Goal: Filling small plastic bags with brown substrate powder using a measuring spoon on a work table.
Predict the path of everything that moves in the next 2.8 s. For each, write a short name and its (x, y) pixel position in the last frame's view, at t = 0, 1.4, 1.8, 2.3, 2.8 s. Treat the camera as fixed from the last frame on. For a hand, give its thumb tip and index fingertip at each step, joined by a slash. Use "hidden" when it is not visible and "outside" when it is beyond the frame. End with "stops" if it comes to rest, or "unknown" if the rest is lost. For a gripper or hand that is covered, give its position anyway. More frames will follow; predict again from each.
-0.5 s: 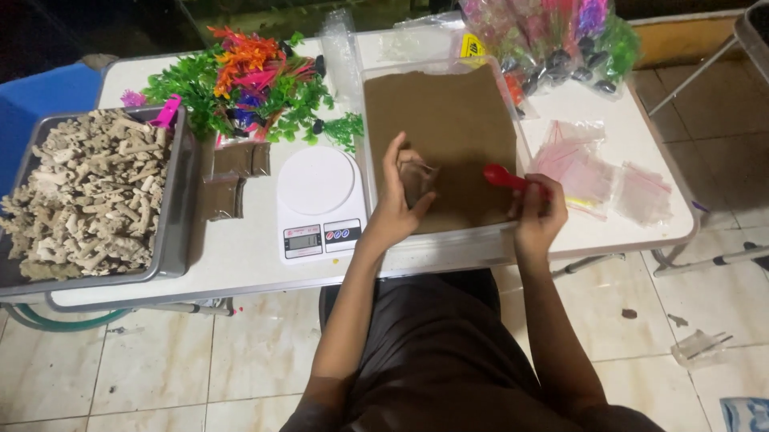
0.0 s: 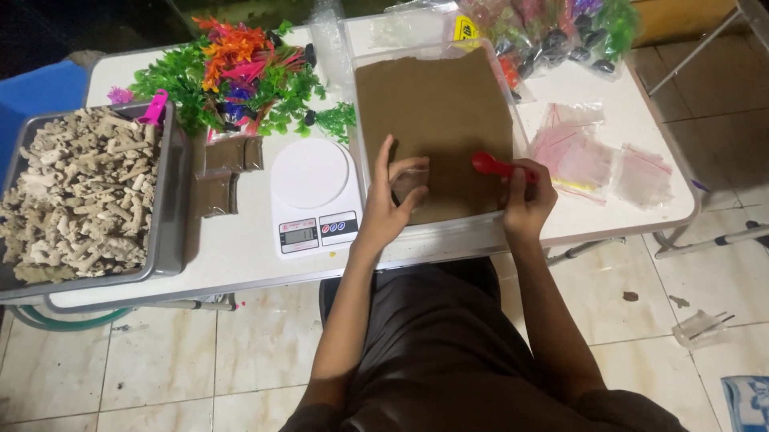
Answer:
red plastic measuring spoon: (500, 168) (483, 176) stops
left hand: (425, 189)/(389, 135) (429, 190)/(404, 144) (418, 185)/(398, 142) (423, 187)/(390, 139) (421, 185)/(377, 143)
right hand: (518, 168)/(511, 163) (480, 186)/(489, 171) (485, 182)/(487, 170) (490, 177)/(488, 175) (482, 178)/(480, 162)

